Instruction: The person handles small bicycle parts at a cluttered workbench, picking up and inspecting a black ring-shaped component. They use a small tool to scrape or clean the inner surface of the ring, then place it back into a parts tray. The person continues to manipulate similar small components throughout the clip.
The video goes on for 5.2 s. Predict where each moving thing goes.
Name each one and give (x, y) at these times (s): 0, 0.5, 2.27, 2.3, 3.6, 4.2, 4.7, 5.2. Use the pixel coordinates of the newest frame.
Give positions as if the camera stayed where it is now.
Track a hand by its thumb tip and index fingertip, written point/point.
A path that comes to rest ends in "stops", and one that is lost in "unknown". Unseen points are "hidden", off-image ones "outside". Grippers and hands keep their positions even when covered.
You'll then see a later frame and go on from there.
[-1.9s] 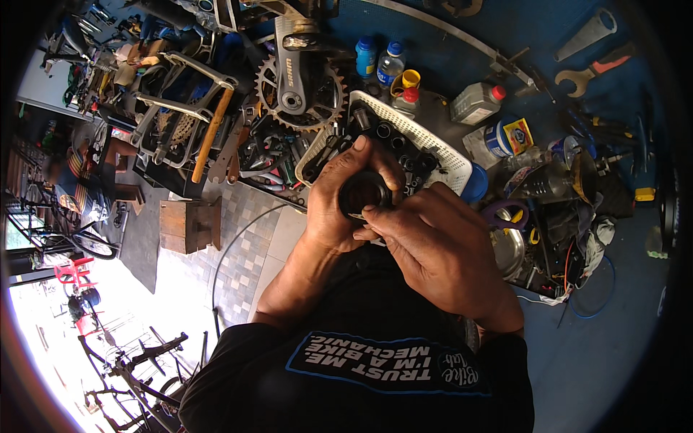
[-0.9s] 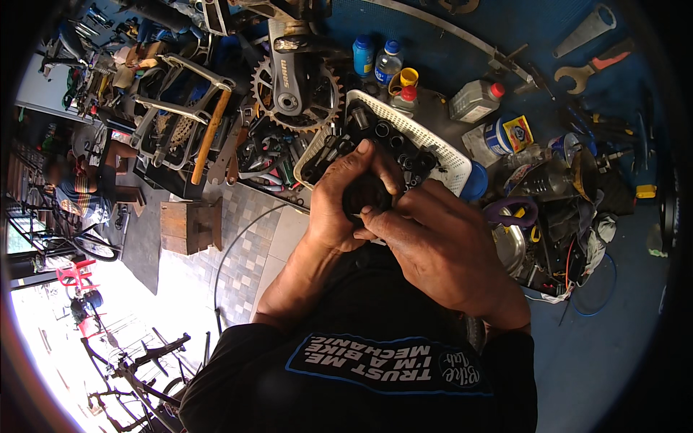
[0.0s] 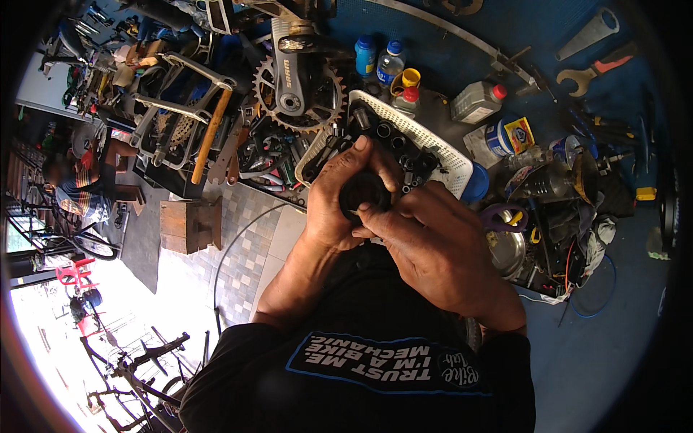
black ring-shaped bicycle part: (364, 196) (369, 203) (367, 187) (367, 189) (370, 186) (370, 181) stops
purple-handled scissors: (356, 213) (363, 222) (384, 185) (383, 186) (361, 185) (362, 179) stops
left hand: (352, 137)/(383, 182) (364, 144)/(391, 191) (324, 145)/(378, 158) (322, 146)/(379, 159) (328, 142)/(374, 160) (331, 138)/(375, 158) stops
right hand: (386, 239)/(368, 213) (395, 250)/(374, 222) (404, 201)/(404, 184) (402, 204)/(401, 186) (382, 214)/(373, 191) (384, 205)/(375, 183) (380, 218)/(375, 182) (382, 206)/(369, 182)

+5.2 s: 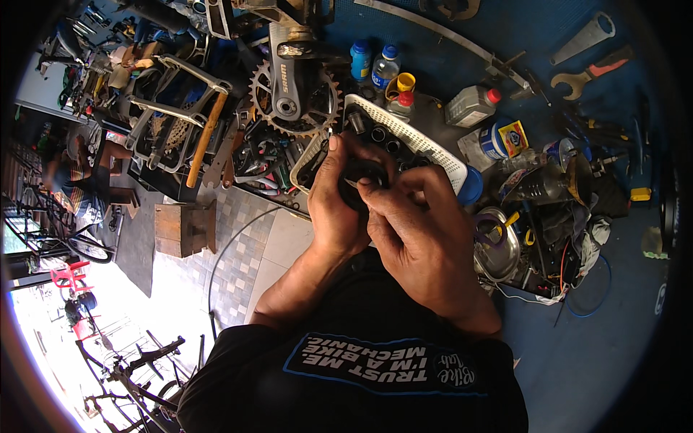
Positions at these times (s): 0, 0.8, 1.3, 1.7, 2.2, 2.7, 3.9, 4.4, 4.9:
left hand: (325, 139)/(368, 164) (325, 143)/(369, 167) (333, 145)/(372, 168) (335, 141)/(372, 162) (334, 139)/(372, 163) (337, 142)/(377, 164) (343, 144)/(385, 171) stops

